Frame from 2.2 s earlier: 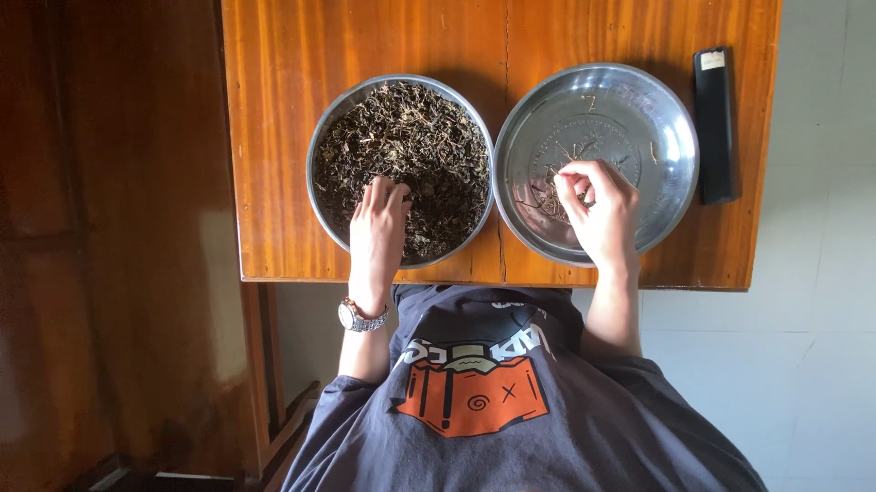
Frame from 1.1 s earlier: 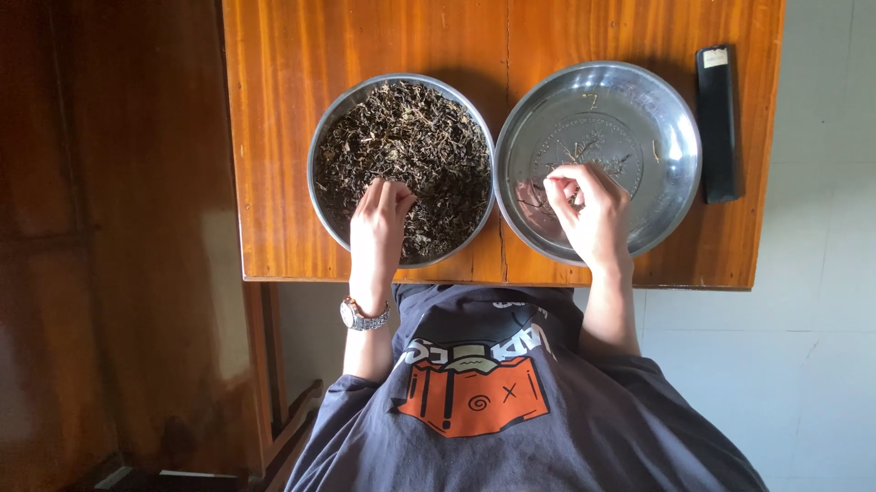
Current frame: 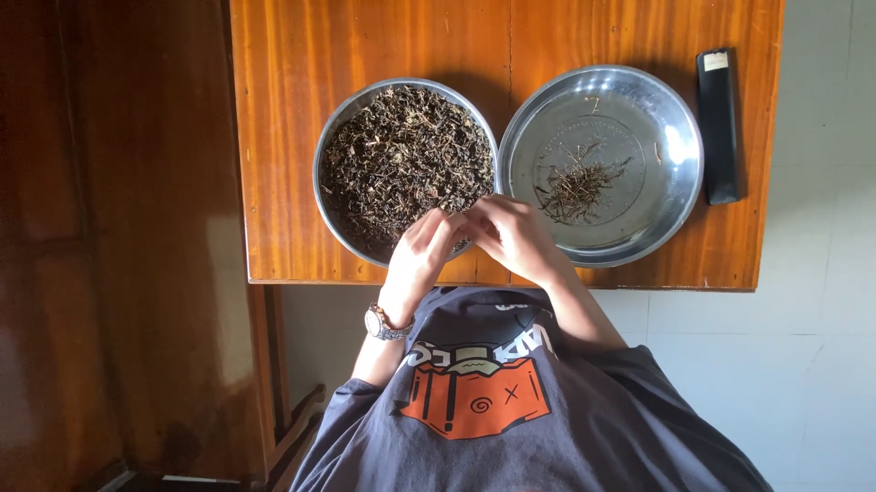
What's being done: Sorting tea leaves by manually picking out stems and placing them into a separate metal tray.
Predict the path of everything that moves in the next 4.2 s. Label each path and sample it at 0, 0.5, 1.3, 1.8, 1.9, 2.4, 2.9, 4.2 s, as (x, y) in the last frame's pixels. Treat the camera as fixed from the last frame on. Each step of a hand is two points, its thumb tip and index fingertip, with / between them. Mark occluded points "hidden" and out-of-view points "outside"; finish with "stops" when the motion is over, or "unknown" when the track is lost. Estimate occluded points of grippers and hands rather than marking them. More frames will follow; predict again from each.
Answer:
thin brown tea stem: (464, 217) (487, 206) hidden hidden hidden hidden hidden hidden
thin brown tea stem: hidden hidden hidden hidden hidden (421, 195) (467, 209) (508, 196)
left hand: (461, 229)/(464, 222) (455, 210)/(452, 202) (422, 208)/(412, 203) (423, 206)/(411, 202) (425, 205)/(412, 202) (418, 199)/(417, 200) (468, 219)/(463, 216) (440, 222)/(441, 221)
right hand: (462, 224)/(470, 227) (499, 204)/(504, 206) (561, 179)/(567, 188) (546, 181)/(552, 185) (539, 183)/(545, 188) (512, 201)/(515, 201) (464, 218)/(470, 205) (518, 195)/(516, 195)

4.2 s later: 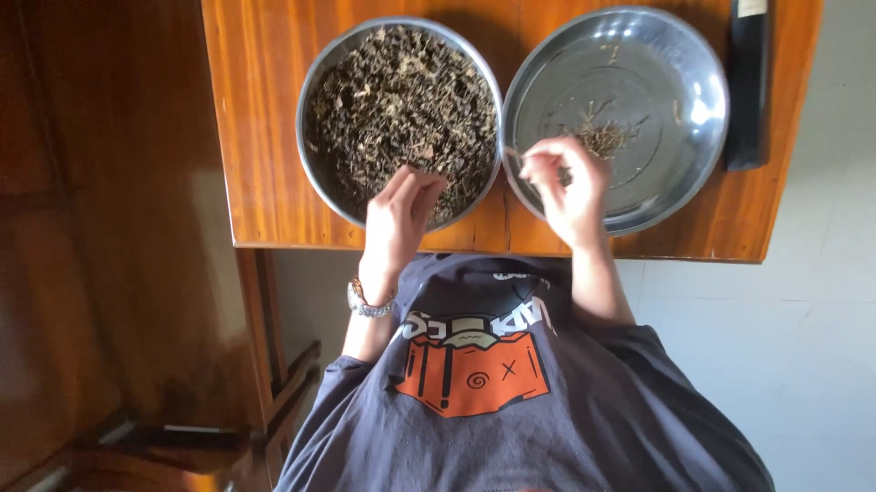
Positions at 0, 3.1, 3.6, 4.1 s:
left hand: (439, 184)/(440, 183) (413, 109)/(418, 98) (405, 109)/(414, 96) (409, 112)/(409, 104)

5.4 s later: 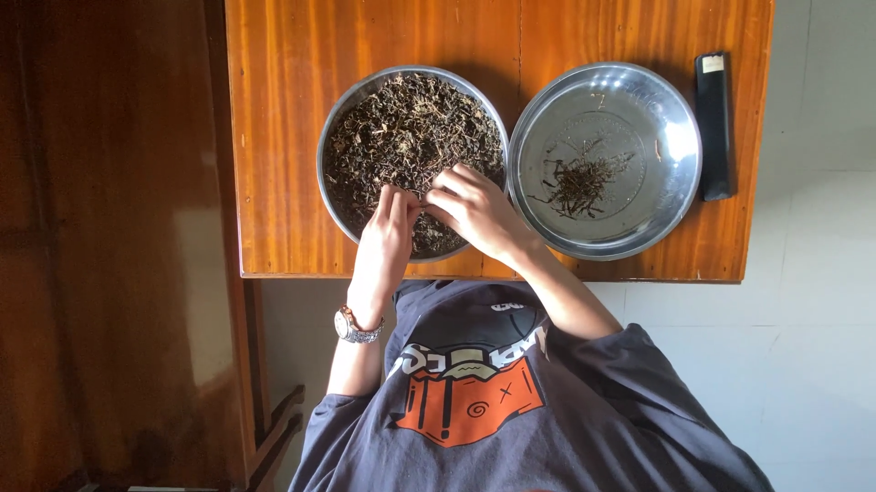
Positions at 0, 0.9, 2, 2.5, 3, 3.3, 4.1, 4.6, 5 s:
thin brown tea stem: hidden hidden hidden (433, 195) (461, 200) (548, 178) hidden hidden hidden
thin brown tea stem: hidden hidden hidden hidden hidden hidden hidden (442, 186) (457, 199)
left hand: (419, 209)/(418, 211) (440, 185)/(435, 178) (430, 197)/(416, 198) (427, 194)/(427, 195) (459, 204)/(450, 201) (439, 176)/(435, 160) (432, 183)/(435, 183) (438, 186)/(436, 188) (455, 200)/(449, 199)
right hand: (430, 208)/(431, 201) (578, 191)/(592, 199) (492, 203)/(497, 203) (459, 202)/(464, 192) (467, 200)/(470, 197) (560, 181)/(561, 177) (579, 184)/(582, 177) (531, 194)/(531, 189) (470, 203)/(475, 193)

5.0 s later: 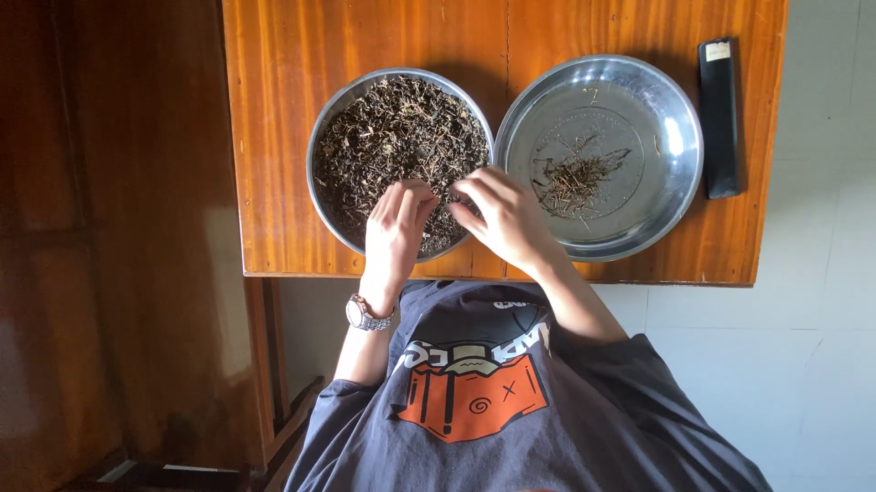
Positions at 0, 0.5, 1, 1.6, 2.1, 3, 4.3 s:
thin brown tea stem: (438, 197) (430, 196) (439, 201) (565, 179) hidden hidden hidden
left hand: (436, 198)/(429, 198) (430, 207)/(426, 203) (430, 208)/(424, 207) (448, 212)/(450, 208) (483, 233)/(480, 229) (424, 195)/(420, 185) (419, 187)/(410, 190)
right hand: (450, 201)/(456, 191) (428, 204)/(437, 204) (449, 200)/(449, 199) (570, 185)/(570, 182) (490, 229)/(489, 221) (582, 183)/(597, 206) (550, 192)/(560, 202)

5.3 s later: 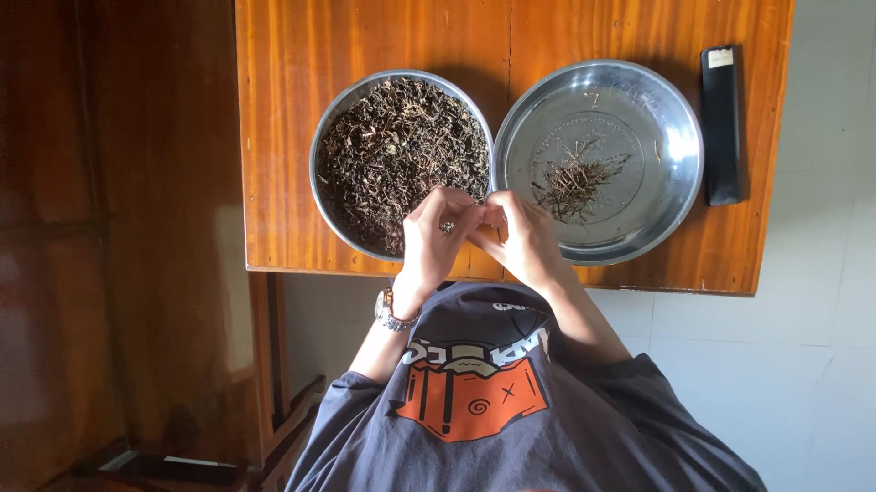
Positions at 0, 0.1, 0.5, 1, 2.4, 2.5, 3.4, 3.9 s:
thin brown tea stem: (483, 205) (486, 206) (493, 222) hidden hidden hidden hidden hidden
left hand: (482, 208)/(473, 200) (482, 209)/(475, 201) (492, 222)/(483, 213) (432, 221)/(415, 196) (422, 204)/(422, 195) (421, 203)/(424, 195) (414, 200)/(416, 199) (424, 205)/(421, 202)
right hand: (465, 229)/(485, 213) (470, 225)/(490, 213) (495, 229)/(499, 227) (574, 200)/(579, 204) (425, 202)/(440, 191) (423, 196)/(439, 189) (434, 186)/(432, 175) (428, 195)/(434, 191)

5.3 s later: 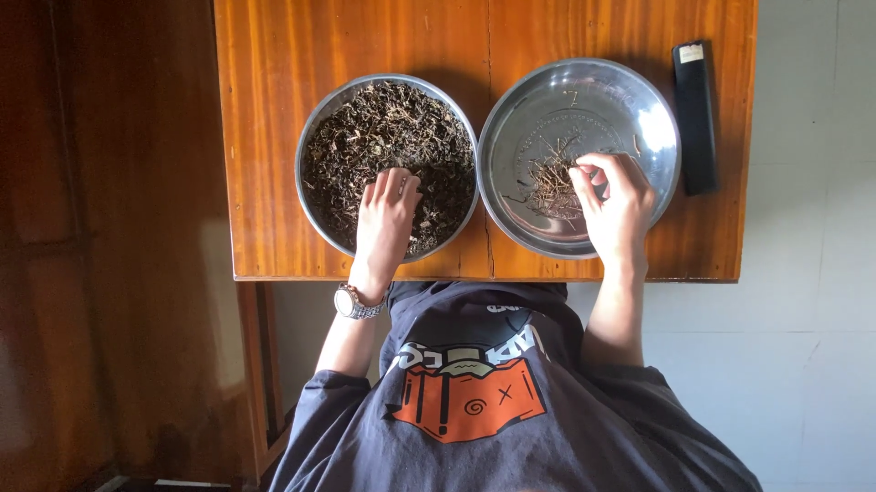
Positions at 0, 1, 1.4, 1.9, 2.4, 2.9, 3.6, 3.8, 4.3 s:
thin brown tea stem: hidden hidden (419, 189) (425, 198) (423, 202) (435, 189) (457, 195) (456, 197) (509, 186)
left hand: (421, 197)/(415, 185) (426, 190)/(409, 192) (424, 191)/(405, 197) (425, 208)/(417, 205) (418, 207)/(412, 197) (428, 195)/(426, 185) (447, 200)/(450, 186) (449, 202)/(450, 187) (421, 180)/(420, 151)
right hand: (575, 166)/(581, 163) (500, 190)/(500, 184) (468, 198)/(468, 189) (426, 208)/(427, 199) (434, 203)/(435, 201) (428, 220)/(441, 196) (451, 210)/(460, 202) (454, 208)/(460, 201) (514, 188)/(514, 182)

